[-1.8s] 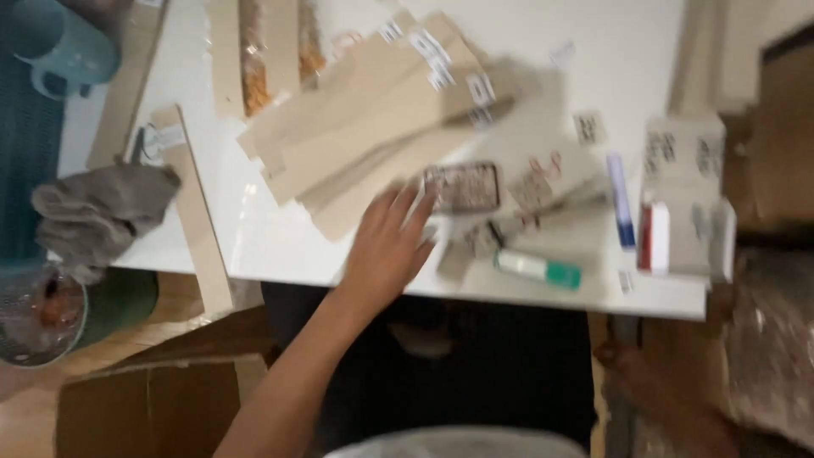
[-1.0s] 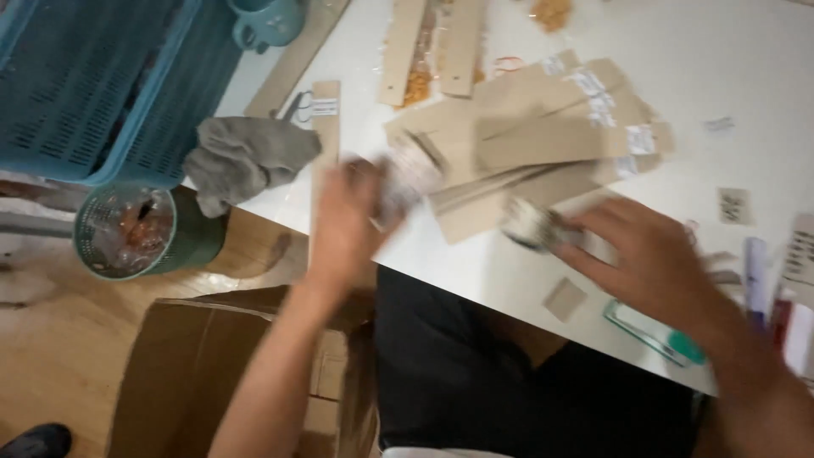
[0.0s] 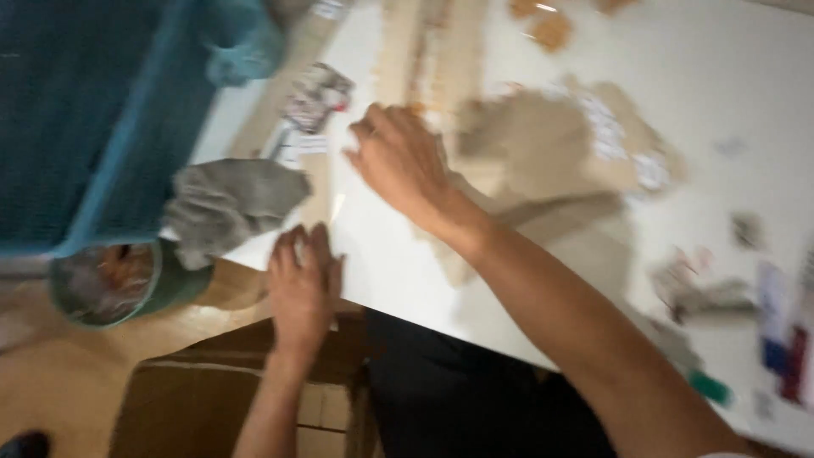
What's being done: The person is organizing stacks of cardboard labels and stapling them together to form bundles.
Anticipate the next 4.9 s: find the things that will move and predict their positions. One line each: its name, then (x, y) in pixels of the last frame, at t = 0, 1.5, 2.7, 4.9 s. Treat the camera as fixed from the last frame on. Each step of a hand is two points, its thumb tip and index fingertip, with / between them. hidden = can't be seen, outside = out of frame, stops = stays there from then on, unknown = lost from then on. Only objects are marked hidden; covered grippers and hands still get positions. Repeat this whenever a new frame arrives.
fanned pile of labelled cardboard strips: (547, 172) (489, 241) (450, 277) (450, 277)
large red rubber band: (693, 262) (693, 262) (707, 269) (668, 259)
small cardboard tag with black writing: (745, 230) (745, 230) (745, 230) (217, 332)
left hand: (341, 259)/(319, 227) (549, 272)/(517, 196) (641, 289)/(689, 257) (197, 320)/(219, 340)
right hand: (355, 148)/(369, 128) (563, 347)/(567, 333) (800, 348)/(793, 333) (438, 356)/(449, 293)

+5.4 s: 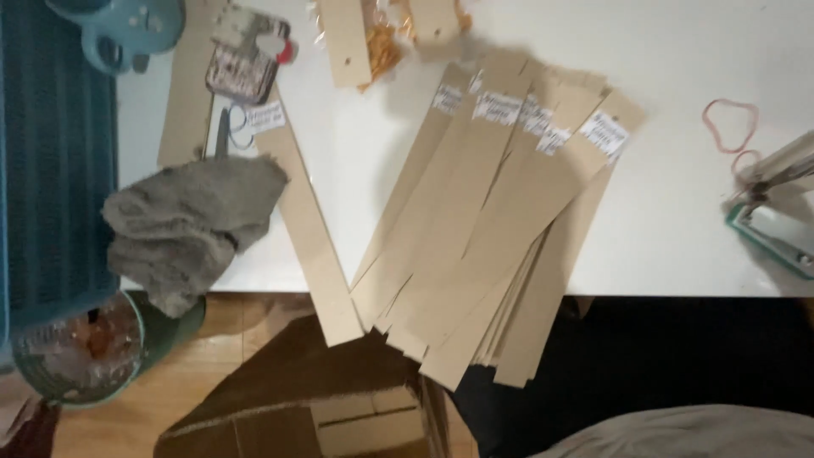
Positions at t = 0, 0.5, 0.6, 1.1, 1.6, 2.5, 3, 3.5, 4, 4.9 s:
green and white stapler: (776, 238) (776, 238) (776, 238) (769, 258) (785, 274) (764, 257) (782, 348) outside (788, 239) (771, 219)
beige stapler: (782, 172) (782, 172) (782, 172) (782, 172) (776, 182) outside stops
fanned pile of labelled cardboard strips: (496, 216) (496, 216) (496, 216) (496, 216) (496, 216) (496, 216) (496, 216) (496, 216) (504, 230) (467, 211)
figure-eight red rubber band: (747, 167) (747, 167) (747, 167) (747, 167) (739, 193) outside stops

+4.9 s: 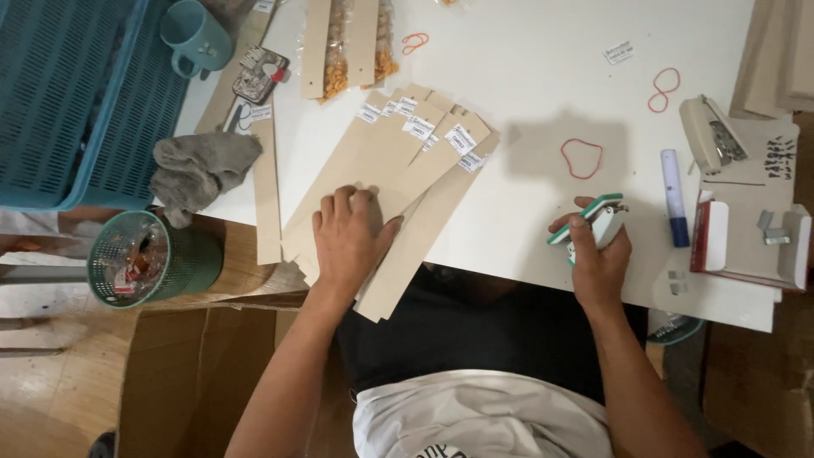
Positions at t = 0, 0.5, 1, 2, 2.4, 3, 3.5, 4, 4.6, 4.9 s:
small bundle of labelled cardboard strips: hidden hidden hidden hidden hidden hidden hidden (345, 175) (355, 176) (356, 159)
left hand: (400, 228)/(370, 200) (406, 210)/(359, 181) (401, 218)/(376, 192) (439, 322)/(426, 260) (410, 274)/(405, 243) (428, 283)/(400, 250) (440, 304)/(422, 258) (359, 216)/(330, 183) (368, 212)/(331, 180) (374, 230)/(353, 198)

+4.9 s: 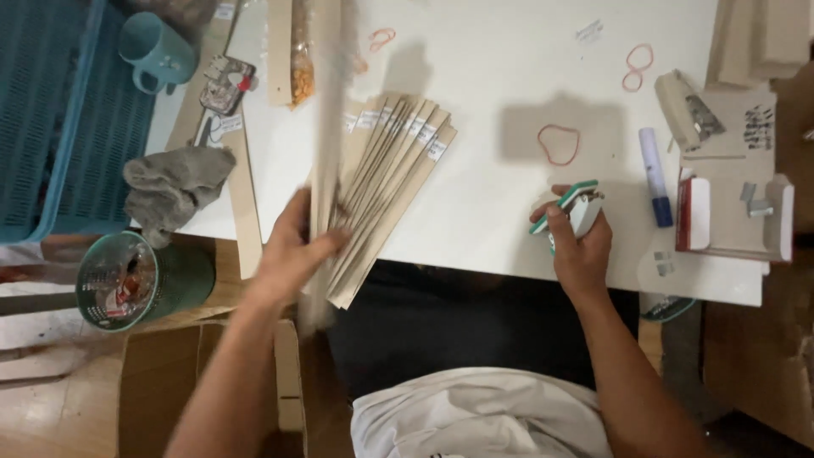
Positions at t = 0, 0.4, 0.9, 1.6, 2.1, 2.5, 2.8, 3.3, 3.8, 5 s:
green and white stapler: (571, 211) (572, 211) (585, 201) (502, 174) (499, 152) (507, 159) (476, 170) (521, 120) (485, 134) (487, 136)
small bundle of labelled cardboard strips: (326, 165) (399, 123) (459, 248) (449, 267) (457, 276) (448, 262) (442, 262) (441, 256) (445, 254) (458, 254)
left hand: (349, 237)/(328, 204) (487, 199)/(477, 181) (425, 286)/(426, 287) (469, 307)/(449, 281) (469, 287)/(464, 284) (464, 273)/(459, 283) (456, 266)/(464, 258) (451, 261)/(462, 262) (462, 266)/(454, 248) (457, 261)/(456, 250)
right hand: (554, 207)/(555, 193) (553, 205)/(554, 192) (573, 192)/(565, 185) (484, 161)/(466, 171) (471, 147)/(469, 160) (478, 145)/(483, 149) (458, 180)/(442, 156) (528, 81)/(506, 99) (494, 89)/(483, 135) (492, 93)/(507, 137)

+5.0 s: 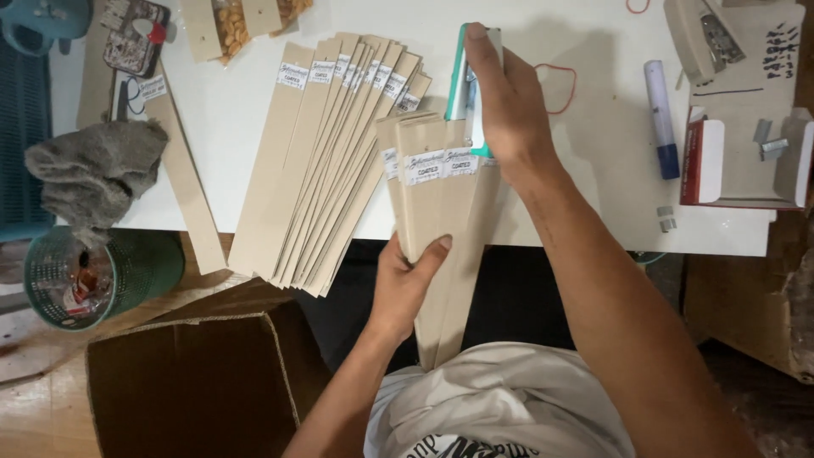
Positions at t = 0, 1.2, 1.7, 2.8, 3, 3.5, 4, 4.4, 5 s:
green and white stapler: (471, 89) (469, 88) (465, 99) (452, 95) (451, 98) (450, 97) (454, 95) (467, 89) (461, 90)
left hand: (443, 239)/(440, 224) (437, 242)/(436, 225) (449, 247)/(435, 222) (434, 242)/(423, 220) (440, 246)/(431, 227) (437, 243)/(422, 219) (428, 243)/(417, 224) (421, 244)/(431, 227) (418, 243)/(429, 224)
right hand: (474, 30)/(495, 89) (474, 29)/(453, 71) (466, 27)/(500, 87) (456, 27)/(466, 89) (449, 28)/(485, 85) (449, 29)/(470, 91) (459, 26)/(466, 89) (463, 23)/(487, 86) (460, 21)/(495, 83)

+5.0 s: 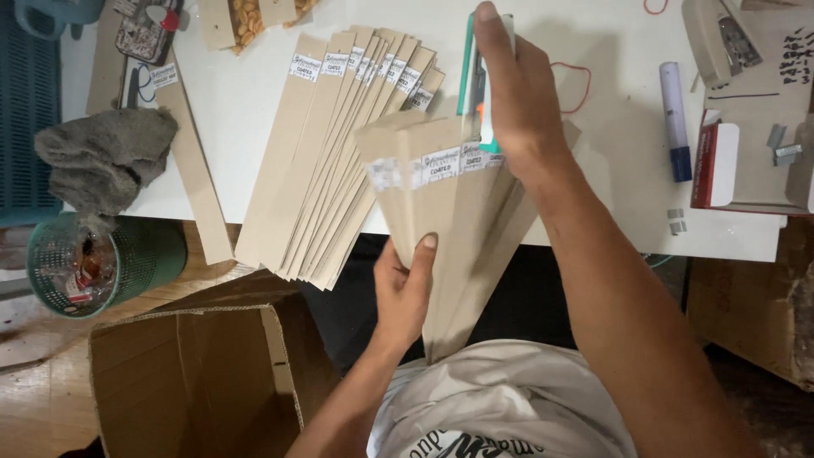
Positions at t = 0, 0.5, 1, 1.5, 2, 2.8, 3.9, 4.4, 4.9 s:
green and white stapler: (478, 83) (473, 82) (462, 86) (460, 86) (454, 89) (454, 87) (452, 82) stops
right hand: (480, 12)/(512, 77) (473, 7)/(510, 73) (464, 16)/(497, 79) (464, 15)/(484, 81) (456, 17)/(474, 80) (442, 20)/(482, 83) (451, 7)/(479, 73) (453, 12)/(457, 74) (449, 3)/(453, 83)

